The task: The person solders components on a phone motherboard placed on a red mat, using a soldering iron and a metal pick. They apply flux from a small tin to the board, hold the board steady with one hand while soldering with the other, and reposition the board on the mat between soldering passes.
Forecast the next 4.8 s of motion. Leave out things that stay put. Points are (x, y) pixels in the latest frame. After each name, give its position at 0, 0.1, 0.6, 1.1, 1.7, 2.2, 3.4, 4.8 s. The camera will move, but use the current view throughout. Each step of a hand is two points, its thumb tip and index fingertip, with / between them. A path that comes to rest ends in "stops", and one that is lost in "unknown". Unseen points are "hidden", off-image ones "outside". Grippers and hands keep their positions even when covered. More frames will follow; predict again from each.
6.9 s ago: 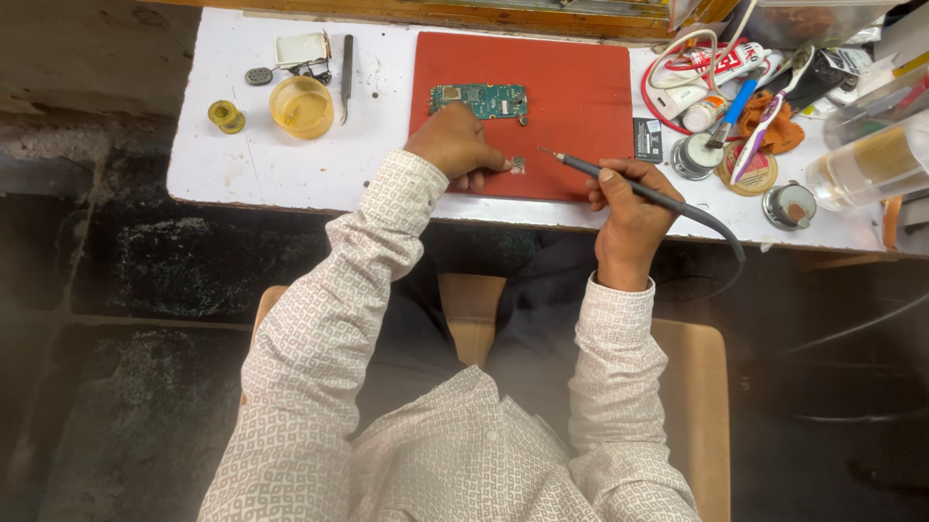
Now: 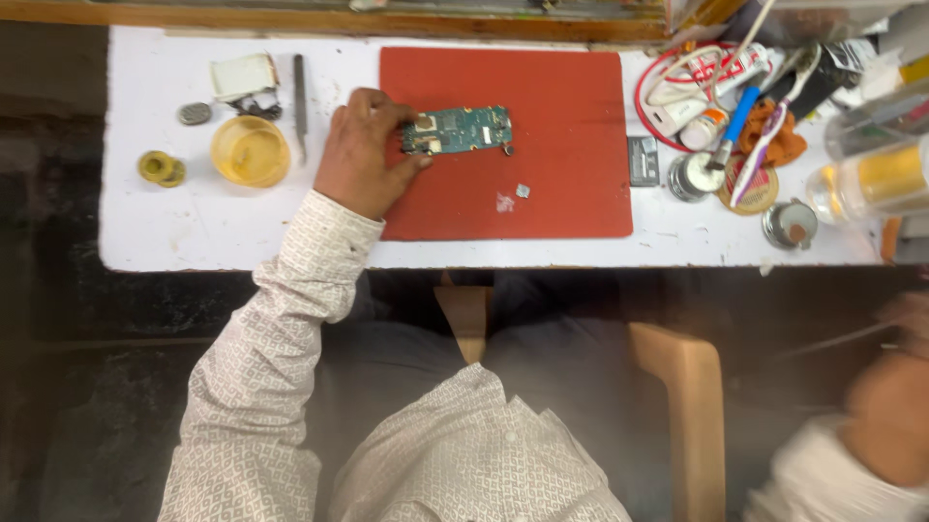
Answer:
green phone motherboard: (456, 130) (459, 130) (465, 134) (471, 137) (492, 150) (489, 164) stops
small square gray chip: (523, 190) (523, 190) (530, 193) (539, 194) (585, 166) hidden hidden (582, 161)
left hand: (426, 164)/(411, 118) (428, 163)/(413, 116) (438, 165)/(423, 120) (441, 169)/(433, 114) (446, 182)/(459, 126) (440, 190)/(461, 136) (452, 189)/(461, 137) (452, 178)/(455, 133)

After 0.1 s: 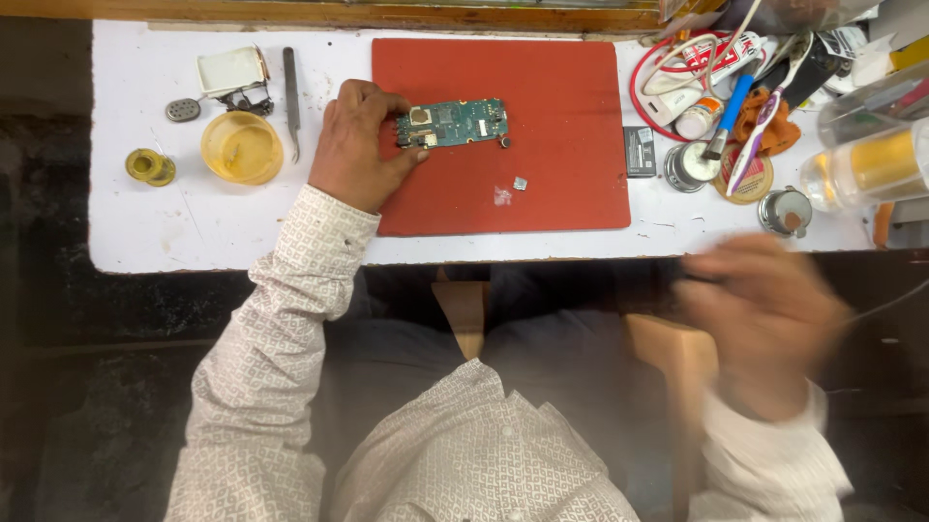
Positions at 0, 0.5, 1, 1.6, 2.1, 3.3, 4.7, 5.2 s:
green phone motherboard: (453, 123) (459, 127) (465, 130) (487, 143) (484, 157) (484, 157) (486, 152) (482, 149)
small square gray chip: (520, 183) (526, 186) (534, 187) (580, 158) hidden hidden (577, 153) (577, 153)
left hand: (422, 158)/(405, 110) (432, 159)/(416, 113) (435, 163)/(426, 107) (440, 176)/(452, 119) (435, 185)/(455, 129) (447, 183)/(455, 130) (446, 172)/(448, 126) (443, 172)/(444, 121)
right hand: (688, 283)/(711, 258) (526, 194)/(535, 178) (538, 195)/(546, 181) (576, 165)/(583, 147) (527, 166)/(528, 126) (459, 216)/(490, 148) unknown

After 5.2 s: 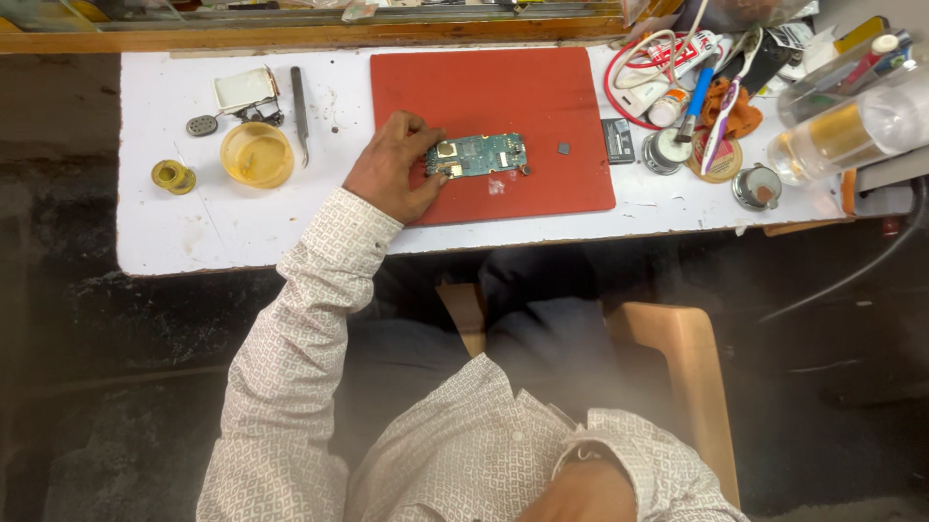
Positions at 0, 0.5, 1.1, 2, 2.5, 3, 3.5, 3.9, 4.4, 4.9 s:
small blue and orange paste jar: (669, 106) (669, 106) (671, 107) (392, 297) (346, 290) (368, 309) (376, 310) (301, 252) (292, 249) (294, 245)
small white jar lid: (662, 113) (662, 113) (660, 115) (409, 291) (360, 287) (381, 307) (461, 278) (756, 100) (737, 118) (744, 115)
left hand: (440, 179)/(438, 132) (438, 183)/(433, 140) (429, 162)/(429, 125) (412, 305)/(391, 272) (319, 289)/(338, 286) (339, 289)/(362, 297) (346, 270)/(383, 298) (301, 272)/(299, 230) (311, 262)/(283, 232) (313, 259)/(286, 233)

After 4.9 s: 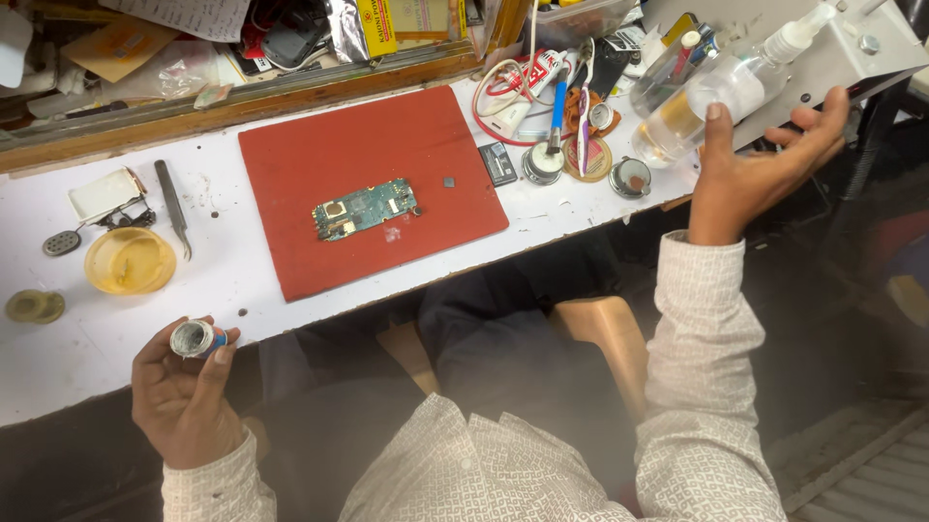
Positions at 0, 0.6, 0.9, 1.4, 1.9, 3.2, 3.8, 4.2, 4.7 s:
small blue and orange paste jar: (197, 339) (195, 340) (197, 341) (205, 336) (214, 324) (263, 266) (266, 260) (269, 260) (278, 260)
clear spray bottle with yellow liquid: (718, 96) (740, 103) (740, 103) (606, 167) stops
silver scalpel-style metal pick: hidden hidden hidden hidden (549, 111) (389, 257) (318, 276) (321, 273) (351, 212)
left hand: (223, 347)/(187, 328) (223, 346)/(186, 332) (224, 347)/(184, 327) (230, 345)/(194, 321) (241, 334)/(201, 305) (279, 277)/(248, 247) (282, 278)/(257, 234) (283, 281)/(260, 233) (284, 288)/(269, 237)
right hand: (711, 118)/(831, 98) (715, 133)/(809, 83) (737, 136)/(835, 93) (703, 52)/(700, 39) (611, 125)/(608, 117) (354, 263)/(347, 247) (293, 276)/(272, 263) (296, 274)/(274, 264) (325, 232)/(321, 217)

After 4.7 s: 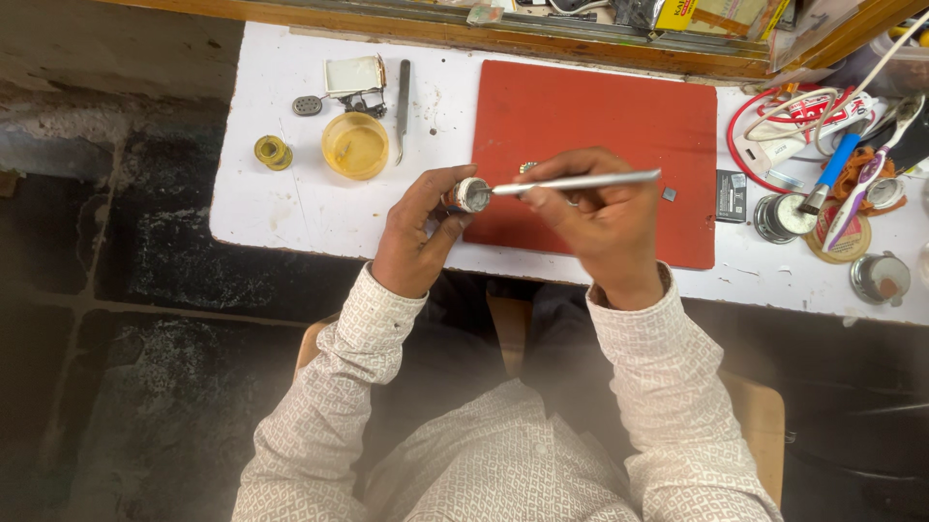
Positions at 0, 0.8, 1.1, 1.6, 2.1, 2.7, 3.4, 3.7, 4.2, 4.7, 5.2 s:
small blue and orange paste jar: (467, 194) (465, 195) (467, 197) (467, 199) (471, 201) (463, 201) (460, 205) (449, 211) (270, 191) stops
silver scalpel-style metal pick: (569, 183) (538, 234) (531, 235) (521, 231) (573, 179) (592, 194) (604, 220) (652, 237) (748, 264) (673, 273) (601, 251)
left hand: (458, 222)/(471, 170) (467, 216)/(467, 175) (468, 219)/(470, 175) (467, 220)/(470, 177) (467, 218)/(471, 179) (464, 218)/(465, 180) (468, 219)/(454, 186) (457, 224)/(431, 198) (300, 203)/(258, 186) (464, 239)/(450, 206) (531, 210)/(525, 163)
right hand: (535, 191)/(539, 175) (506, 217)/(507, 209) (503, 219)/(501, 209) (494, 220)/(494, 205) (539, 192)/(545, 171) (572, 199)/(576, 186) (604, 221)/(602, 214) (651, 240)/(656, 227) (749, 269)/(749, 262) (660, 266)/(673, 253) (595, 252)/(600, 240)

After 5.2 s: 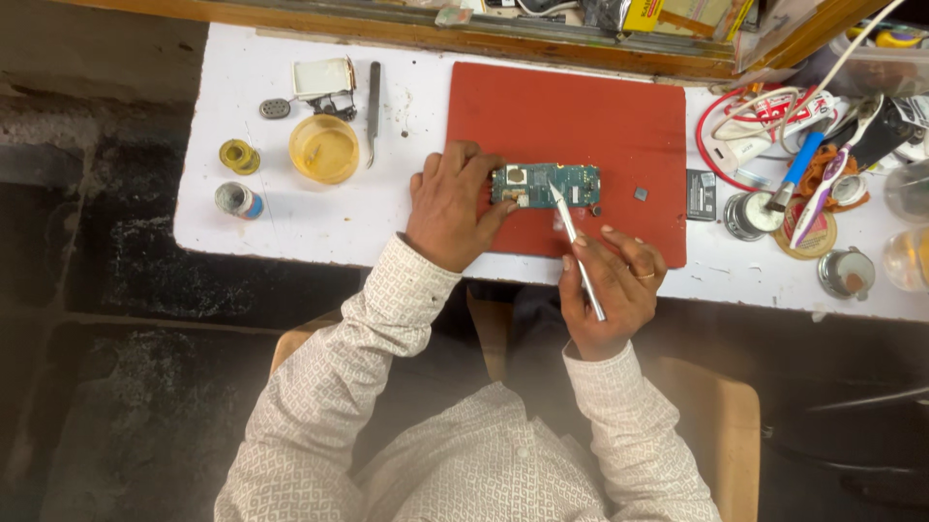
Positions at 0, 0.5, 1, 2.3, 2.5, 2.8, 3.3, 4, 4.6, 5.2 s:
silver scalpel-style metal pick: (576, 251) (571, 252) (596, 265) (560, 243) (562, 241) (557, 243) (562, 245) (608, 231) (605, 232) (599, 235)
left hand: (508, 211)/(500, 164) (512, 209)/(501, 167) (495, 196)/(496, 179) (502, 190)/(515, 172) stops
right hand: (571, 252)/(575, 240) (563, 261)/(570, 246) (587, 276)/(597, 259) (553, 250)/(560, 237) (554, 250)/(563, 237) (550, 249)/(559, 237) (555, 249)/(563, 237) (620, 235)/(616, 221) (606, 234)/(609, 219) (595, 241)/(606, 225)

